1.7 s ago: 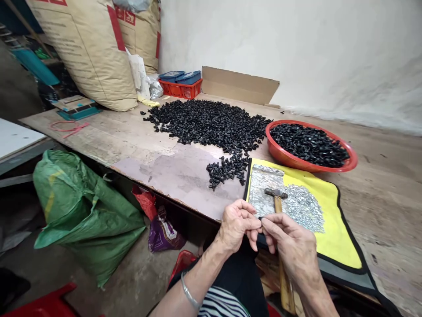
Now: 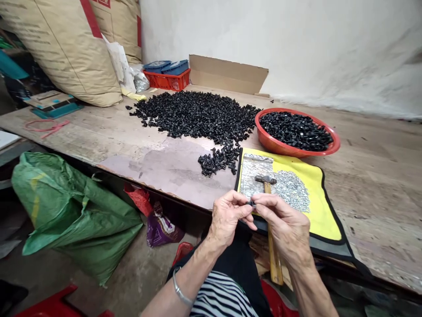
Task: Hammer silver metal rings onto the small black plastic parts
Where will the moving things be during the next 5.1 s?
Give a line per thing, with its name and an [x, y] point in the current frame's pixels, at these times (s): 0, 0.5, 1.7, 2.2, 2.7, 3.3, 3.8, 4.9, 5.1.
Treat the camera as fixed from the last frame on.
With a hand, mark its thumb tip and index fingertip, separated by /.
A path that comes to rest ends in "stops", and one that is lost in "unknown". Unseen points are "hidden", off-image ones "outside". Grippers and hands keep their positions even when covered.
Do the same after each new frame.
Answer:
wooden-handled hammer: [271, 227] [271, 227] [273, 226] [272, 223] [275, 218] [270, 221] [275, 222] stops
small black plastic part: [251, 203] [249, 202] [241, 194] [241, 193] [242, 193] [241, 194] [240, 193] [242, 201] [243, 202]
small silver metal ring: [253, 202] hidden hidden [242, 193] [243, 193] [242, 194] [241, 193] [244, 201] [245, 202]
left hand: [257, 207]/[249, 206] [254, 205]/[248, 206] [240, 194]/[240, 195] [239, 194]/[239, 194] [239, 194]/[239, 194] [240, 195]/[239, 195] [239, 196]/[239, 196] [243, 202]/[238, 202] [243, 203]/[239, 203]
right hand: [258, 206]/[256, 207] [253, 201]/[255, 198] [261, 216]/[271, 212] [267, 232]/[268, 233] [269, 229]/[270, 219] [268, 232]/[268, 220] [270, 231]/[275, 219] [259, 207]/[255, 205] [248, 204]/[244, 202]

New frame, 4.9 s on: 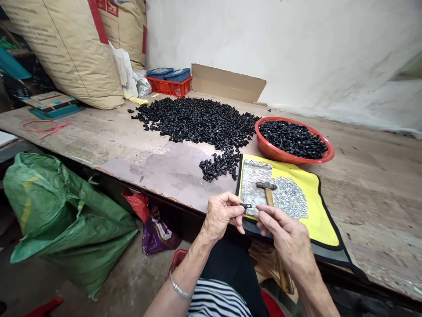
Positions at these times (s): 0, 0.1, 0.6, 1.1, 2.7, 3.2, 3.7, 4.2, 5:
wooden-handled hammer: [275, 231] [275, 231] [275, 231] [275, 231] [275, 231] [275, 231] [275, 231] [275, 231] [293, 232]
small black plastic part: hidden hidden hidden hidden [264, 216] [263, 215] [260, 214] [255, 211] [244, 194]
left hand: [247, 207]/[242, 207] [248, 208]/[243, 208] [243, 207]/[243, 202] [214, 177]/[216, 176] [269, 218]/[260, 215] [268, 218]/[262, 216] [263, 218]/[259, 216] [257, 211]/[254, 211] [243, 196]/[243, 196]
right hand: [263, 212]/[257, 210] [252, 209]/[248, 207] [248, 195]/[253, 204] [300, 160]/[299, 164] [300, 207]/[297, 209] [268, 217]/[266, 215] [261, 215]/[264, 213] [256, 210]/[259, 208] [274, 208]/[280, 210]

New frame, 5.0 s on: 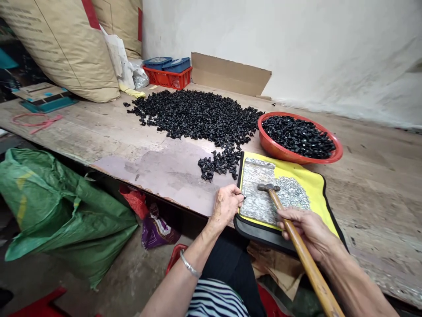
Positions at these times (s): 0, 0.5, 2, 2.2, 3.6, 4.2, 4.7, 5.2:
wooden-handled hammer: [295, 238] [275, 221] [281, 225] [264, 226] [284, 232] stops
small black plastic part: hidden hidden hidden hidden hidden [214, 184] [216, 195] [216, 195]
left hand: [242, 198]/[243, 198] [239, 201]/[241, 199] [240, 201]/[240, 200] [241, 201]/[240, 200] [208, 180]/[210, 179] [216, 181]/[216, 184] [211, 189]/[211, 186] [215, 194]/[215, 191]
right hand: [276, 211]/[282, 214] [271, 226]/[272, 233] [273, 235]/[276, 217] [264, 234]/[268, 221] [319, 142]/[306, 155] [293, 196]/[294, 202] [296, 217]/[302, 223] [287, 241]/[290, 236]

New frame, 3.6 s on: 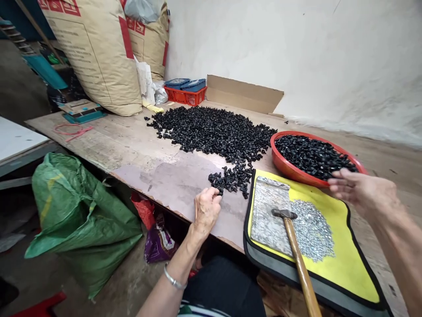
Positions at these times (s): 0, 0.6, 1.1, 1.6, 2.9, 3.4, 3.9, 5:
small black plastic part: hidden [226, 201] [227, 213] [228, 214] [257, 235] [262, 235] [265, 240] [263, 241]
small silver metal ring: hidden hidden hidden hidden hidden [282, 255] [273, 245] hidden
left hand: [219, 197]/[222, 196] [227, 198]/[228, 201] [222, 206]/[223, 203] [226, 212]/[226, 208] [263, 236]/[256, 226] [260, 231]/[261, 230] [268, 247]/[262, 235] [264, 242]/[264, 238]
right hand: [343, 166]/[328, 179] [313, 223]/[315, 231] [319, 251]/[325, 259] [309, 279]/[312, 272] [284, 263]/[283, 264] [283, 256]/[282, 255] [279, 246]/[276, 241] [265, 243]/[267, 238]

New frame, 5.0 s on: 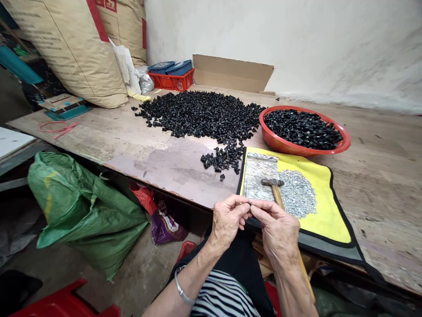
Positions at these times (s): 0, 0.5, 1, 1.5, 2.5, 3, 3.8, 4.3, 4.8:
wooden-handled hammer: [285, 222] [285, 222] [285, 222] [285, 222] [298, 231] [277, 223] [273, 218] [288, 217] [267, 219]
small black plastic part: [249, 205] [251, 207] [249, 209] [249, 204] [246, 193] [244, 193] stops
left hand: [249, 205]/[250, 203] [252, 210]/[246, 207] [249, 208]/[244, 206] [252, 206]/[248, 204] [246, 195]/[244, 192] [243, 196]/[240, 194] stops
right hand: [250, 206]/[252, 202] [254, 206]/[258, 203] [251, 208]/[252, 206] [252, 206]/[256, 204] [280, 214]/[293, 225] [271, 226]/[271, 220] [271, 227]/[271, 209] [276, 227]/[283, 206] [268, 227]/[269, 211]

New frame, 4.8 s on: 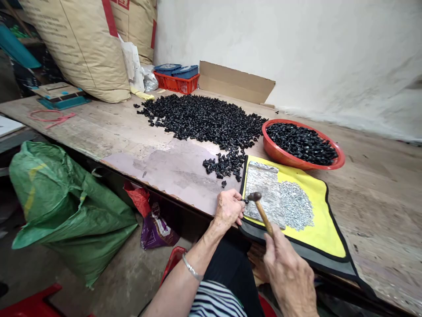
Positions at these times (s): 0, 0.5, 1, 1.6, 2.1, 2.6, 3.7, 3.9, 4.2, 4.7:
wooden-handled hammer: [269, 229] [281, 227] [277, 219] [283, 234] stops
small black plastic part: [245, 201] [245, 198] [241, 197] [243, 214] [250, 213] hidden hidden hidden hidden hidden
left hand: [245, 204]/[243, 201] [247, 201]/[243, 199] [240, 198]/[235, 195] [246, 215]/[241, 212] [223, 200]/[222, 199] [224, 201]/[224, 200] [227, 201]/[224, 200] [226, 201]/[224, 200] [225, 202]/[224, 200] [224, 204]/[224, 201]
right hand: [272, 237]/[273, 221] [274, 225]/[279, 213] [279, 218]/[278, 214] [246, 211]/[247, 226] [251, 208]/[261, 222] [282, 186]/[286, 190] unknown

